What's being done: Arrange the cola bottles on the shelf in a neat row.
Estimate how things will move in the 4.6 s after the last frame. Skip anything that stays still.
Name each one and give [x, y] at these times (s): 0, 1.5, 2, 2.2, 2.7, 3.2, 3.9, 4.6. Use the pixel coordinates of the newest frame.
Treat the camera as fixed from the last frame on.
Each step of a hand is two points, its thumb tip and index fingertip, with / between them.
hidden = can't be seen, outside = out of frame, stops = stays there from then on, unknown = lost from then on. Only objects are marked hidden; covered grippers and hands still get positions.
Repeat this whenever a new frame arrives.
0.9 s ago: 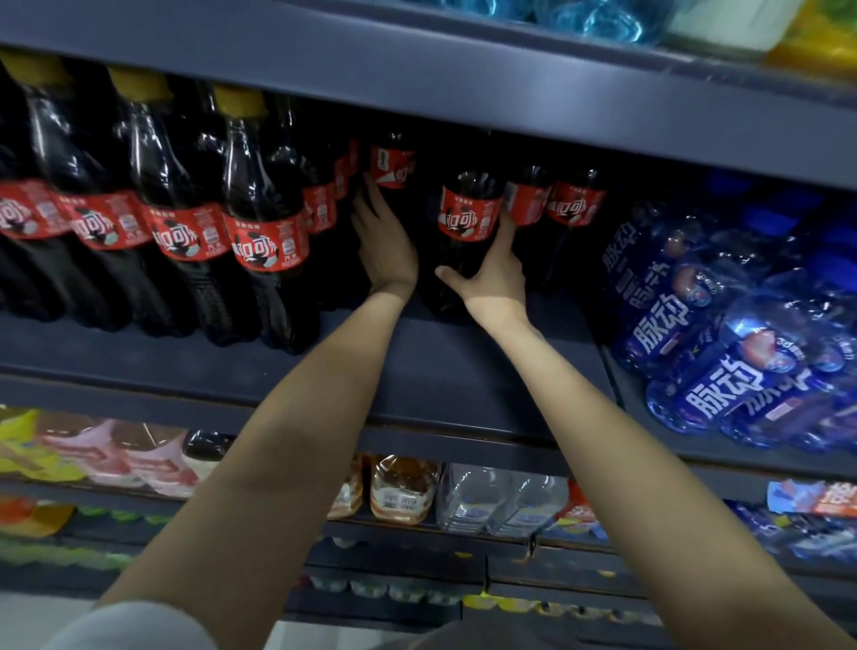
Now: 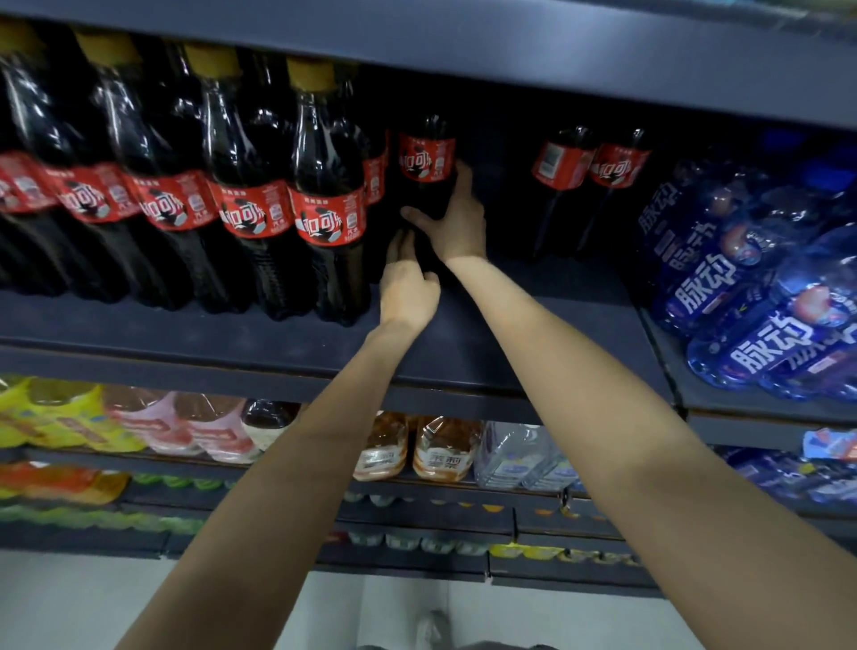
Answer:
cola bottle with red label: [426, 172] [410, 157] [410, 157] [410, 157] [410, 157] hidden hidden hidden
cola bottle with red label: [558, 177] [453, 226] [446, 215] [440, 218] [433, 227] [435, 197] [455, 190] hidden
cola bottle with red label: [613, 176] [554, 230] [514, 234] [511, 233] [512, 234] [509, 232] [410, 230] [404, 228]
left hand: [424, 271]/[401, 225] [469, 276]/[419, 200] [457, 267]/[405, 177] [466, 271]/[403, 189] [456, 252]/[389, 207] [454, 228]/[400, 179] [358, 265]/[274, 201] [346, 285]/[284, 238]
right hand: [405, 209]/[454, 162] [527, 276]/[585, 218] [488, 278]/[543, 219] [484, 278]/[542, 219] [471, 277]/[544, 222] [473, 277]/[541, 219] [383, 280]/[440, 206] [375, 276]/[434, 218]

